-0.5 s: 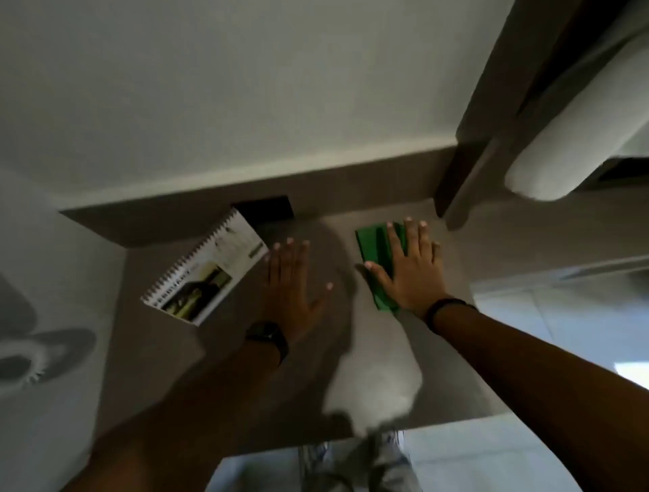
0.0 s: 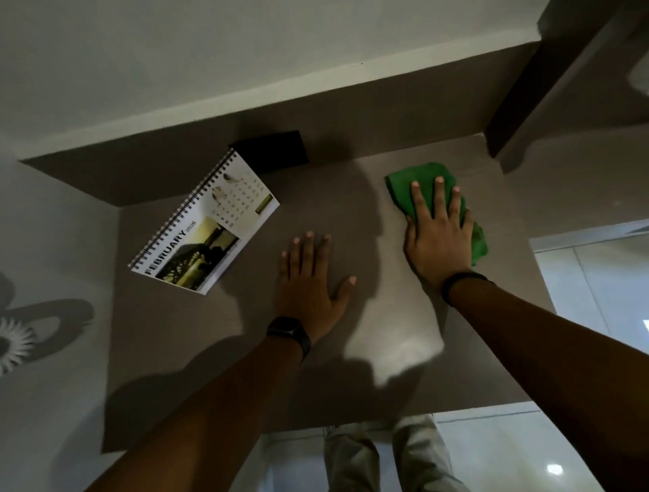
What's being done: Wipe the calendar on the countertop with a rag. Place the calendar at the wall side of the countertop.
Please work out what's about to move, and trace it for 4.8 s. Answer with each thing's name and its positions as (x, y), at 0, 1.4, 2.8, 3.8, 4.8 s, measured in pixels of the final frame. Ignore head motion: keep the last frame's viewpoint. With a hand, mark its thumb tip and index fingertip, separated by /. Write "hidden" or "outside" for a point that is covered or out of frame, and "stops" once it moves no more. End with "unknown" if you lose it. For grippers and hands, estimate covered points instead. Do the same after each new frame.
green rag: (434, 211) (258, 192) (260, 199) (408, 181) (451, 207)
left hand: (350, 278)/(323, 237) (219, 250)/(191, 178) (216, 250)/(189, 178) (337, 211)/(304, 154) (271, 259)/(226, 266)
right hand: (411, 220)/(420, 188) (238, 223)/(248, 172) (245, 236)/(251, 186) (407, 216)/(417, 165) (322, 203)/(315, 182)

